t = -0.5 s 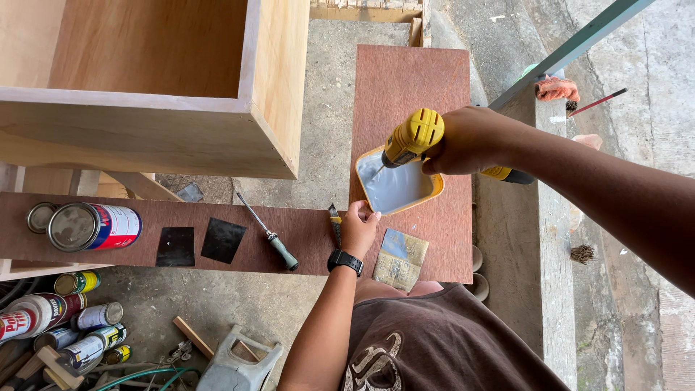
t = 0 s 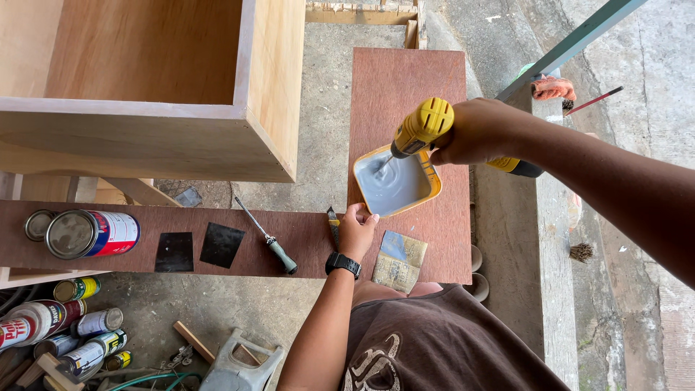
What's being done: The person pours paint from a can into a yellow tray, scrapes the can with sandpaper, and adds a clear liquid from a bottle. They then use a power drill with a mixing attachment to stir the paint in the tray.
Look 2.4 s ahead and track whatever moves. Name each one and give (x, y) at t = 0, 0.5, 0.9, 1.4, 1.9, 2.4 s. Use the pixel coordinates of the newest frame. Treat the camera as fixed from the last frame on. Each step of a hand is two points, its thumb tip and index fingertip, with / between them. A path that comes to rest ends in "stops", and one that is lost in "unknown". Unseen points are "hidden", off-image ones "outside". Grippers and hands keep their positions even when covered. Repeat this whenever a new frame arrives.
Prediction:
yellow power drill with mixing attachment: (434, 130) (463, 122) (477, 117) (485, 138) (494, 153) (482, 164)
right hand: (429, 161)/(444, 142) (452, 153)/(471, 133) (464, 149)/(483, 129) (473, 167)/(492, 148) (484, 183)/(500, 164) (474, 192)/(489, 175)

